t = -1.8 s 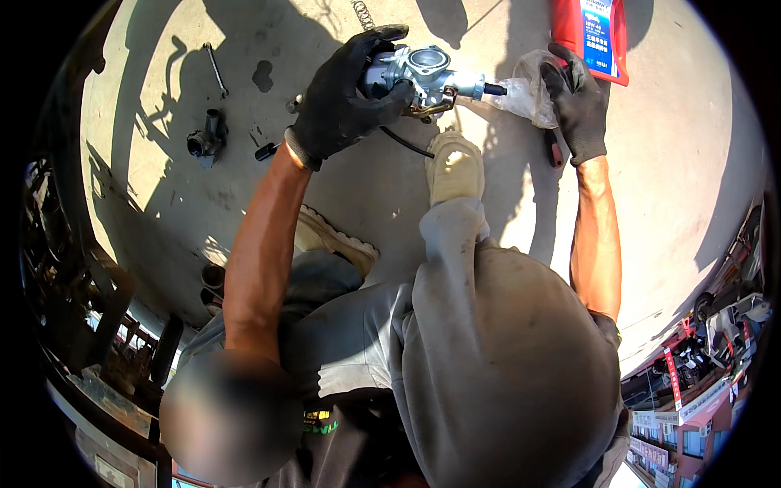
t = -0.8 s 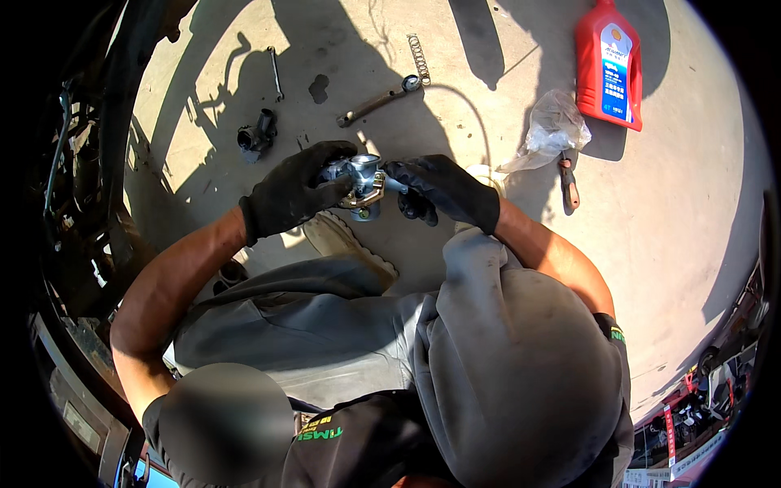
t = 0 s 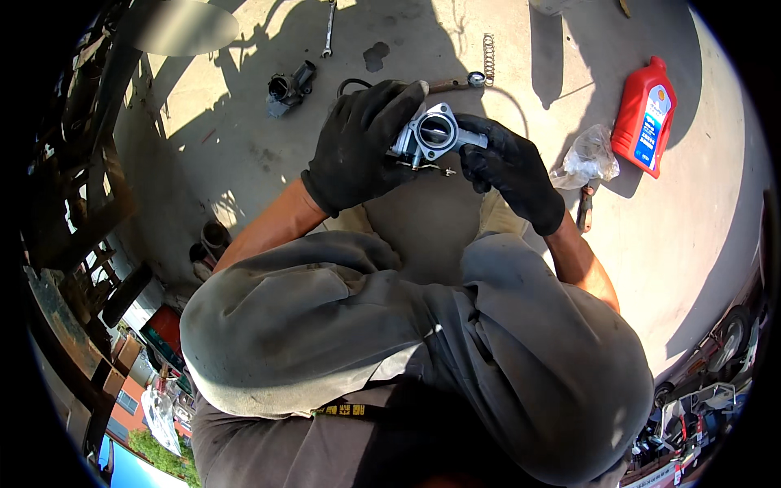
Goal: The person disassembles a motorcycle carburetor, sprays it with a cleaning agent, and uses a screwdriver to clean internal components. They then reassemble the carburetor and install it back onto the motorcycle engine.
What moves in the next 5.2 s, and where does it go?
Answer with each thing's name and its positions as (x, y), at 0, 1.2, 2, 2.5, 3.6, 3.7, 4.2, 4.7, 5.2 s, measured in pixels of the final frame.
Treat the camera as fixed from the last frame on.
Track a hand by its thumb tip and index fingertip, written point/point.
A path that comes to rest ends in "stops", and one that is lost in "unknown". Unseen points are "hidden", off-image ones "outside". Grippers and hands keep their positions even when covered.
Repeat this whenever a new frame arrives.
silver carburetor body with black hose: (430, 134) (402, 127) (458, 141) (404, 111) (392, 90) (392, 97) (374, 100) (389, 97) (392, 34)
silver coil spring: hidden hidden hidden hidden (431, 126) (428, 150) (477, 118) (479, 104) (542, 82)
small round silver carburetor cap: (483, 142) hidden hidden (478, 128) (488, 133) (481, 151) (504, 143) (522, 113) hidden
black throttle slide with needle: hidden hidden hidden hidden hidden hidden (449, 101) (461, 86) (503, 92)
left hand: (421, 167)/(424, 86) (367, 91)/(374, 76) (384, 88)/(397, 70) (366, 76)/(378, 73) (373, 84)/(384, 51) (382, 96)/(386, 52) (370, 107)/(355, 51) (378, 87)/(371, 51) (382, 29)/(368, 24)
right hand: (468, 144)/(451, 121) (434, 132)/(425, 136) (441, 157)/(439, 147) (455, 134)/(449, 96) (459, 153)/(450, 111) (455, 171)/(444, 132) (466, 157)/(458, 118) (486, 111)/(497, 80) (529, 106)/(528, 84)

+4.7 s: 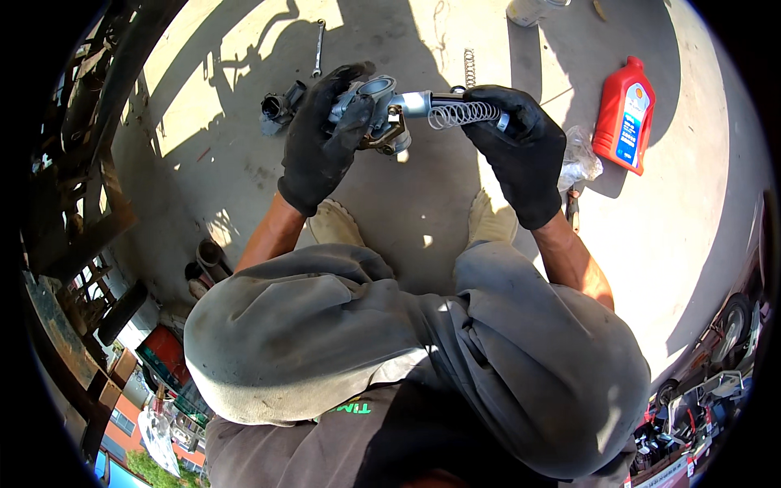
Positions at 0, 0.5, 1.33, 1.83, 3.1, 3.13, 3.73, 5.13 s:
silver carburetor body with black hose: (378, 110) (381, 53) (366, 54) stops
silver coil spring: (463, 115) (522, 91) (656, 135) (649, 140) (639, 157) (620, 139) hidden hidden
small round silver carburetor cap: (503, 121) hidden hidden hidden (645, 178) (635, 168) hidden hidden
black throttle slide with needle: (445, 99) (485, 104) (635, 134) stops
left hand: (368, 102)/(362, 69) (372, 48)/(358, 44) (344, 72)/(369, 41) (397, 127)/(412, 105) (467, 87)/(518, 38) (480, 79)/(547, 29) unknown
right hand: (469, 121)/(478, 91) (510, 115)/(509, 95) (640, 141)/(640, 139) (628, 143)/(636, 128) (630, 165)/(632, 150) (620, 160)/(620, 144) unknown

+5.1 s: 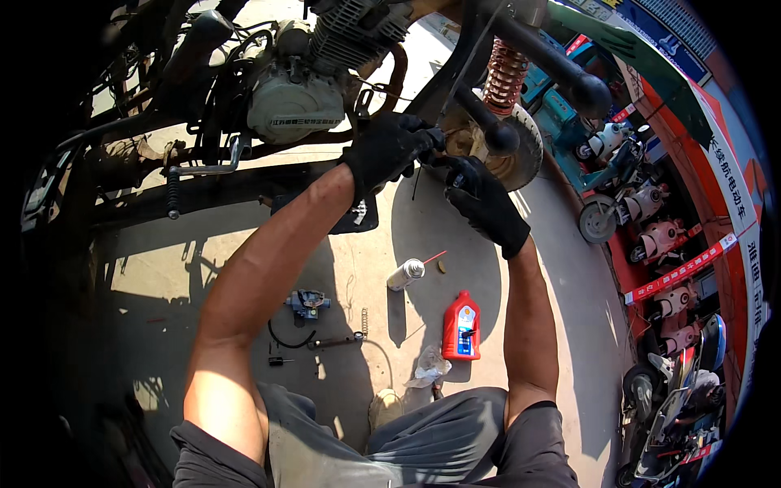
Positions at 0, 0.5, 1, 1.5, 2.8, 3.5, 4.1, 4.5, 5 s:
small round silver carburetor cap: (458, 179) (460, 175) (463, 171) hidden hidden (441, 190) (450, 168) (480, 169) (483, 167)
black throttle cable: (459, 83) (458, 68) hidden hidden (446, 133) (437, 140) (439, 122) (478, 134) (488, 144)
left hand: (437, 137)/(437, 145) (430, 136)/(431, 129) (446, 147)/(462, 118) (454, 132)/(460, 118) (453, 146)/(456, 131) (443, 144)/(443, 134) (431, 121)/(448, 129) (469, 136)/(487, 132) (485, 143)/(504, 133)
right hand: (449, 191)/(442, 164) (455, 184)/(450, 155) (460, 179)/(456, 155) (443, 187)/(435, 173) (440, 186)/(430, 183) (436, 195)/(427, 177) (443, 177)/(443, 154) (477, 169)/(472, 154) (503, 161)/(481, 160)

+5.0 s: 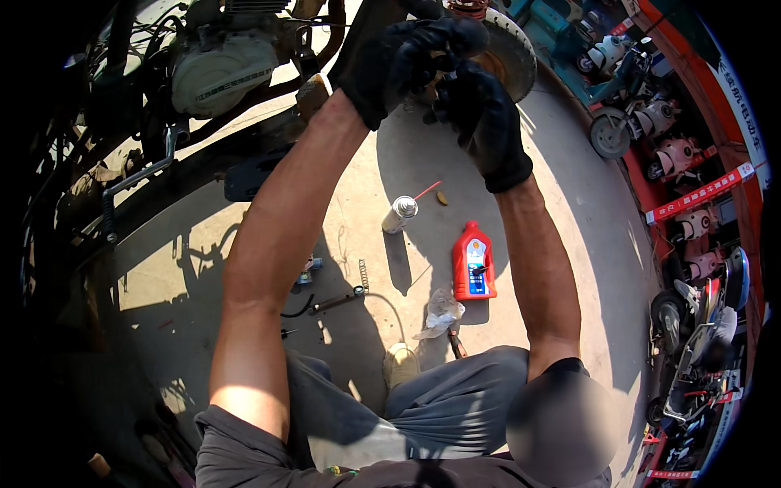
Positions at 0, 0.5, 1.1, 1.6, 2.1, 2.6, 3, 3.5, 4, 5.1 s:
small round silver carburetor cap: (449, 77) (465, 72) (477, 84) (486, 93) (491, 87) (495, 80) (499, 74) (492, 59) hidden (407, 38)
black throttle cable: (448, 46) (459, 52) (465, 11) outside outside outside outside outside (502, 9) outside
left hand: (443, 45)/(467, 30) (453, 51)/(474, 35) (470, 43)/(481, 39) (485, 38)/(493, 50) (486, 41)/(490, 54) (451, 14)/(459, 13) (471, 6)/(456, 29) (490, 5)/(468, 35) (497, 16)/(475, 40) (452, 39)/outside
right hand: (475, 65)/(446, 69) (489, 70)/(461, 73) (477, 70)/(460, 70) (493, 73)/(478, 73) (486, 68)/(474, 73) (470, 66)/(481, 59) (487, 51)/(495, 37) (476, 54)/(487, 46) (501, 47)/(471, 48) (423, 59)/(409, 77)

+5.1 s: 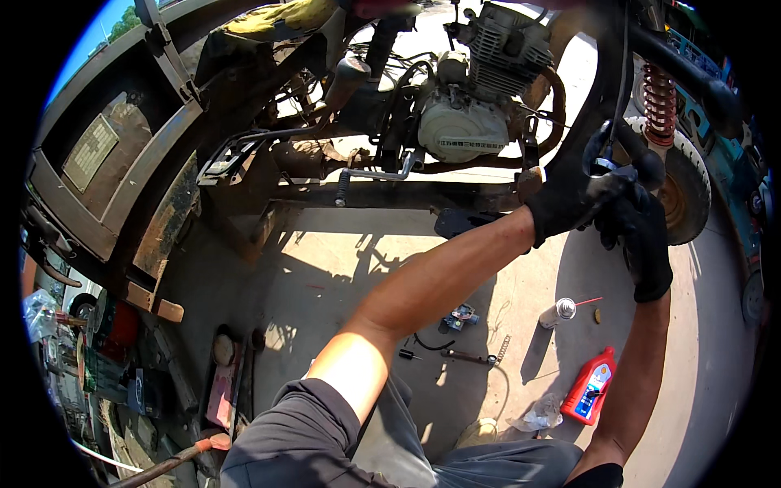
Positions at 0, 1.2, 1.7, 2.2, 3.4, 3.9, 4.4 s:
silver coil spring: hidden (599, 201) (616, 240) (624, 233) (631, 211) stops
small round silver carburetor cap: (605, 165) (575, 139) hidden hidden (634, 176) (639, 182) (635, 171)
black throttle cable: (621, 98) (592, 104) (606, 209) (625, 205) (635, 145) hidden hidden
left hand: (632, 176)/(623, 125) (565, 126)/(591, 118) (626, 208)/(636, 177) (623, 168)/(637, 149) (620, 188)/(645, 169) (628, 188)/(651, 179) (632, 173)/(650, 162)
right hand: (612, 185)/(601, 197) (601, 216)/(592, 196) (617, 265)/(613, 251) (620, 252)/(611, 241) (624, 242)/(628, 204) (624, 246)/(628, 207) (648, 233)/(626, 216)

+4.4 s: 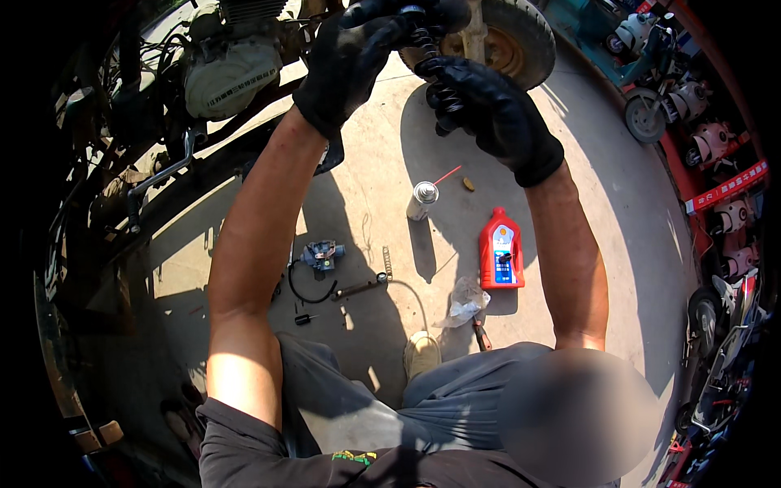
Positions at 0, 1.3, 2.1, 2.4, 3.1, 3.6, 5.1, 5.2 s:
silver coil spring: (433, 59) (422, 80) (425, 77) (426, 74) (417, 62) (426, 61) (423, 31) hidden
small round silver carburetor cap: (411, 11) (404, 13) (397, 13) (403, 15) (408, 22) (414, 21) outside outside
left hand: (405, 13)/outside (392, 30)/(418, 21) (393, 33)/(418, 20) (398, 26)/(422, 10) (392, 35)/(416, 12) (415, 28)/(428, 5) (393, 5)/outside (416, 15)/outside
right hand: (461, 71)/(425, 67) (446, 84)/(408, 82) (442, 97)/(408, 84) (449, 71)/(404, 84) (431, 88)/(405, 63) (437, 65)/(407, 62) (416, 51)/(423, 17) (423, 45)/(429, 12)

